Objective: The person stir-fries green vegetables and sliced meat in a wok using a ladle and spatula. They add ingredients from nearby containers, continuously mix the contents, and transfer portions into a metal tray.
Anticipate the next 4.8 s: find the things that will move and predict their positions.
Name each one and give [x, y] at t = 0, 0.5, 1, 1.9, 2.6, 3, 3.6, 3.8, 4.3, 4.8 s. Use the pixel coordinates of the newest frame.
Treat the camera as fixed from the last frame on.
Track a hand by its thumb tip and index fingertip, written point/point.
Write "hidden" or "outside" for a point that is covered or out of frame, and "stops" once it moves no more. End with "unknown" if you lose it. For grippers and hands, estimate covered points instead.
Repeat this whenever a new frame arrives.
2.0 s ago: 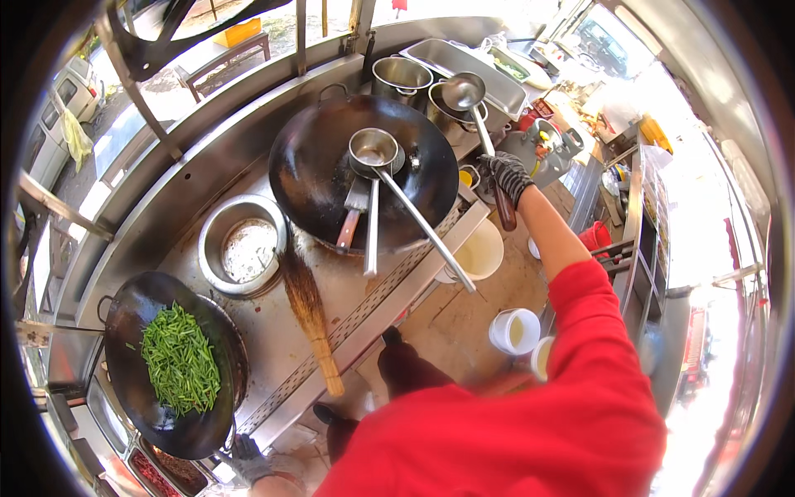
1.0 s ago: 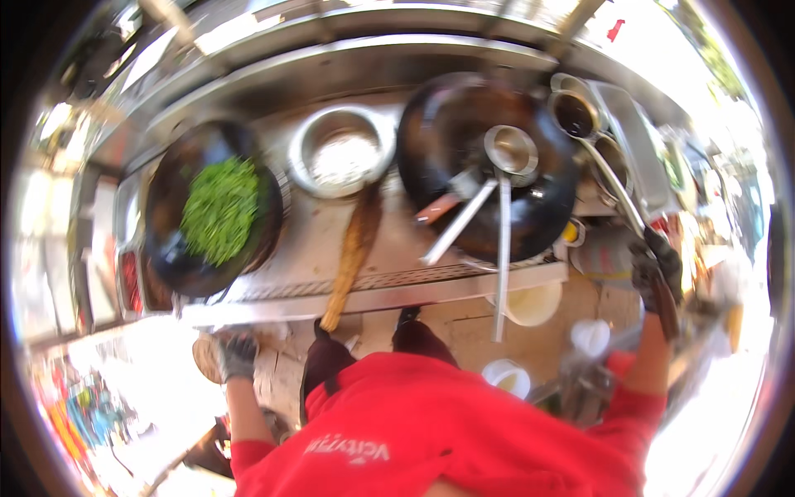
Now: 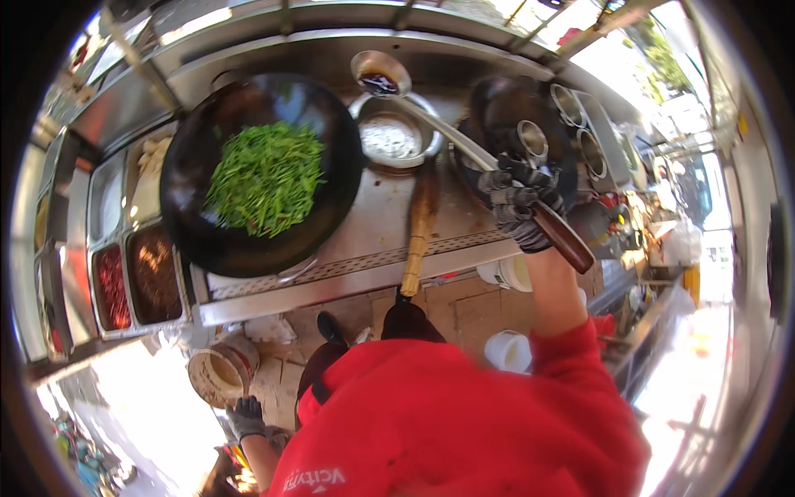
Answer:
long steel ladle with wooden grip: [447, 130] [624, 159] [613, 165] [285, 199] [314, 185] hidden hidden hidden hidden hidden
left hand: [222, 402]/[239, 392] [287, 370]/[283, 369] [306, 381]/[296, 382] [234, 336]/[230, 324] [237, 327]/[236, 319] [376, 289]/[374, 282] [488, 330]/[482, 324] [508, 328]/[500, 322] [559, 304]/[554, 303] [606, 341]/[600, 341]
right hand: [526, 162]/[495, 160] [629, 173]/[625, 179] [598, 196]/[610, 183] [368, 224]/[348, 197] [339, 228]/[346, 222] [484, 381]/[485, 376] [525, 412]/[527, 416] [525, 423]/[526, 427] [562, 384]/[557, 384] [572, 430]/[568, 425]

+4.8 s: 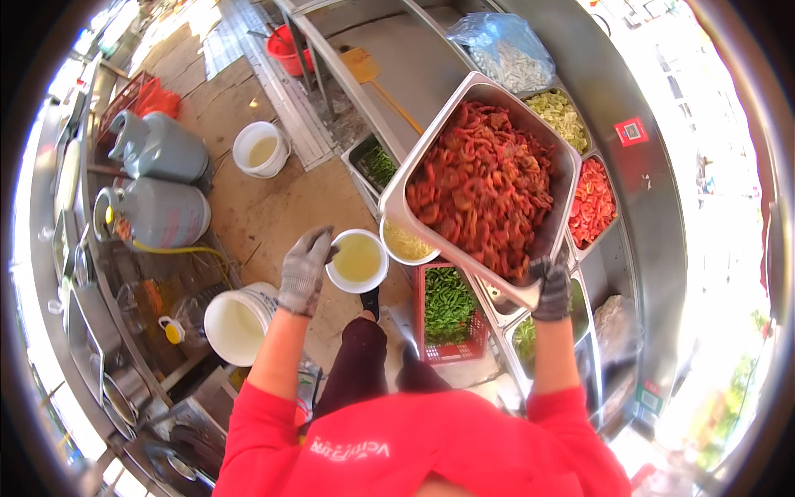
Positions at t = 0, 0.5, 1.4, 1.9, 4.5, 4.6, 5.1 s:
steel tray for sliced red meat: [482, 189] [387, 405] outside outside hidden hidden hidden
left hand: [324, 236]/[330, 229] [358, 479]/[343, 467] outside outside outside outside outside
right hand: [554, 259]/[542, 252] [501, 342]/[499, 320] outside outside [359, 482]/[347, 471] [314, 492]/[303, 485] [204, 448]/[197, 437]

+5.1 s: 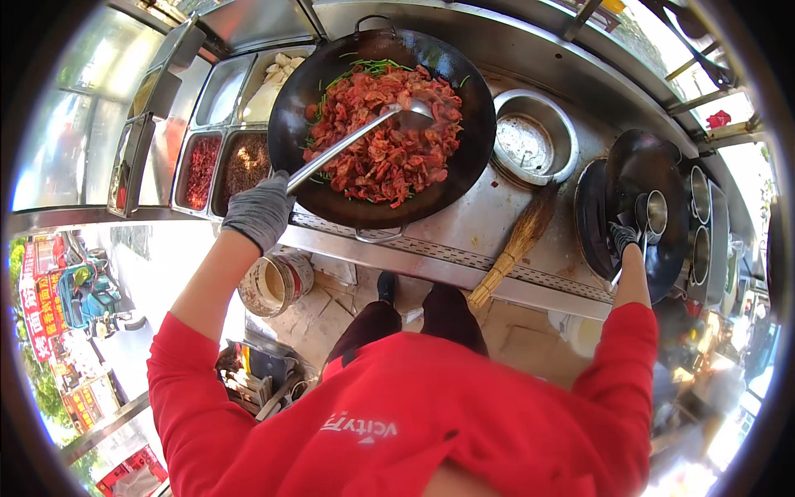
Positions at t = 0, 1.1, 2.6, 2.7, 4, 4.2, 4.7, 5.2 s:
long steel ladle with wooden grip: [342, 145] [292, 145] [296, 175] [304, 174] [348, 143] [323, 155] [212, 181] [285, 174]
flat metal spatula with wooden handle: hidden [434, 128] [476, 198] [459, 207] [470, 132] [447, 147] [429, 206] [462, 190]
left hand: [287, 199]/[281, 191] [253, 218]/[251, 186] [277, 258]/[267, 225] [283, 258]/[273, 225] [319, 209]/[313, 173] [288, 238]/[286, 197] [147, 258]/[159, 222] [207, 240]/[229, 204]
right hand: [617, 217]/[622, 217] [452, 146]/[466, 144] [475, 196]/[469, 185] [463, 201]/[463, 195] [482, 143]/[491, 139] [451, 164]/[455, 150] [452, 252]/[464, 239] [481, 244]/[475, 212]

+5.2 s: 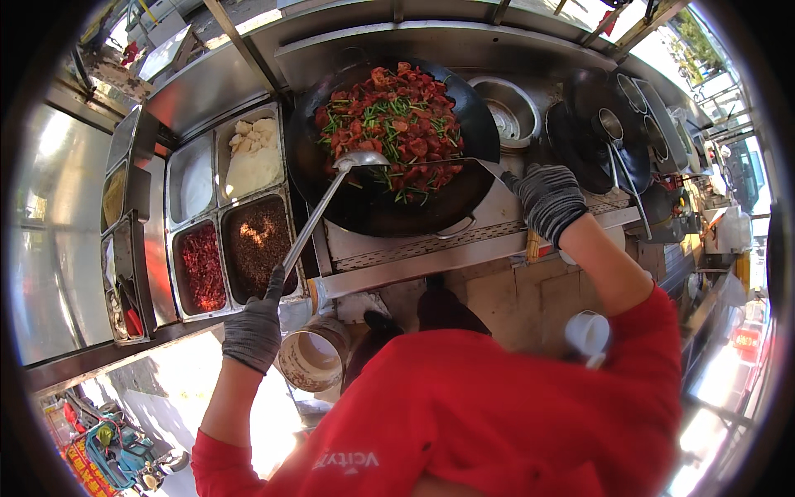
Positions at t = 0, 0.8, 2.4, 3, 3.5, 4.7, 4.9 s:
long steel ladle with wooden grip: [317, 217] [426, 165] [512, 178] [540, 206] [579, 220] [453, 130] [409, 148]
black wok with stir-fry: [395, 147] [395, 147] [392, 151] [410, 169] [402, 169] [391, 148] [392, 149]
flat metal spatula with wooden handle: [482, 165] [553, 216] stops
left hand: [265, 313]/[276, 265] [479, 262]/[475, 259] [454, 216]/[464, 223] [448, 234]/[447, 232] [448, 234]/[448, 230] [453, 222]/[440, 215] [456, 224]/[447, 219]
right hand: [520, 195]/[501, 176] [509, 203]/[499, 200] [565, 223]/[547, 192] [563, 242]/[558, 213] [584, 274]/[589, 247] [455, 153]/[448, 132] [439, 171]/[427, 146]

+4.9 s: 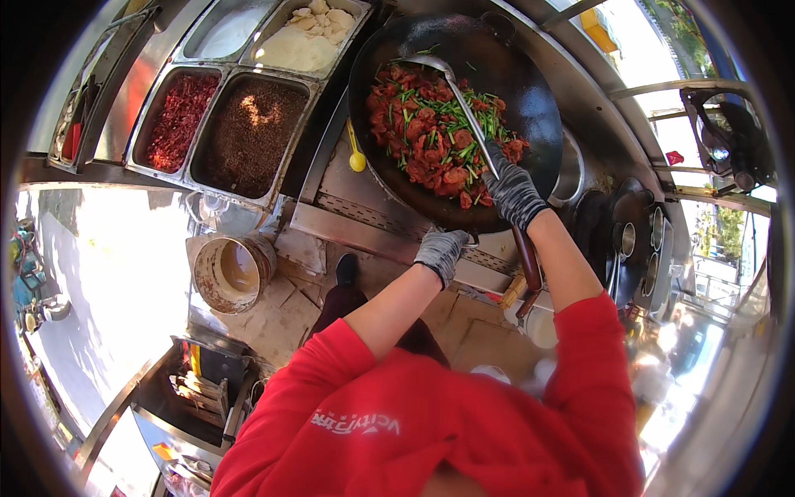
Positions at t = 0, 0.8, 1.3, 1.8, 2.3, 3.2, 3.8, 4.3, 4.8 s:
long steel ladle with wooden grip: [478, 137] [478, 210] [419, 195] [381, 72] [365, 91] [386, 84] [392, 84] [364, 108] [374, 128]
flat metal spatula with wooden handle: [530, 298] [530, 298] [541, 264] [581, 177] [563, 183] [512, 152] [558, 169] [546, 185] [493, 217]
left hand: [467, 234]/[461, 223] [478, 250]/[480, 260] [377, 262]/[364, 246] [352, 139]/[336, 109] [329, 157]/[328, 117] [348, 156]/[347, 108] [367, 153]/[362, 109] [343, 180]/[334, 137] [353, 199]/[349, 148]
right hand: [491, 177]/[493, 147] [490, 255]/[493, 237] [522, 288]/[524, 290] [582, 205]/[580, 205] [561, 194]/[568, 202] [518, 177]/[523, 176] [564, 190]/[571, 192] [547, 195]/[552, 198] [529, 232]/[520, 226]

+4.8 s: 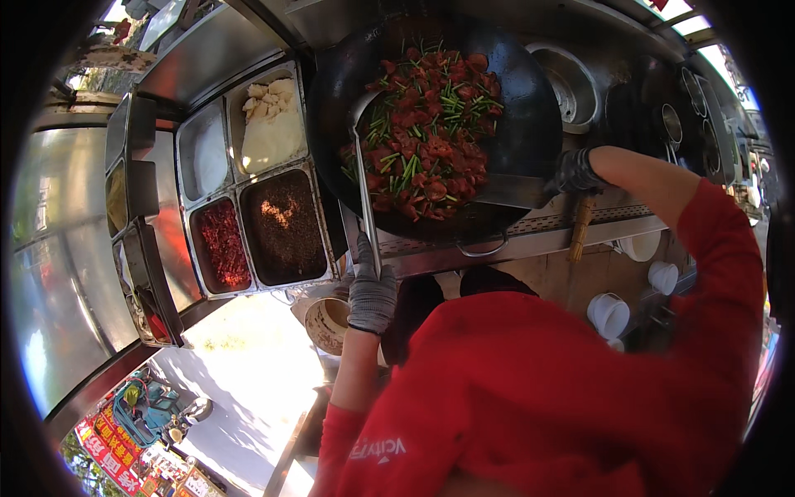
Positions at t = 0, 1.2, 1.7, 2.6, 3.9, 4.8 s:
long steel ladle with wooden grip: [364, 193] [364, 168] [377, 159] [255, 198] [353, 136] [276, 148]
flat metal spatula with wooden handle: [519, 191] [483, 114] [504, 110] [515, 202] [574, 193] hidden
left hand: [383, 259]/[356, 223] [376, 244]/[349, 204] [380, 229]/[360, 186] [198, 284]/[214, 238] [409, 198]/[401, 188] [275, 323]/[279, 316]
right hand: [562, 185]/[553, 181] [498, 127]/[505, 112] [516, 137]/[525, 122] [565, 265]/[563, 243] [569, 210]/[577, 204] [283, 167]/[288, 169]

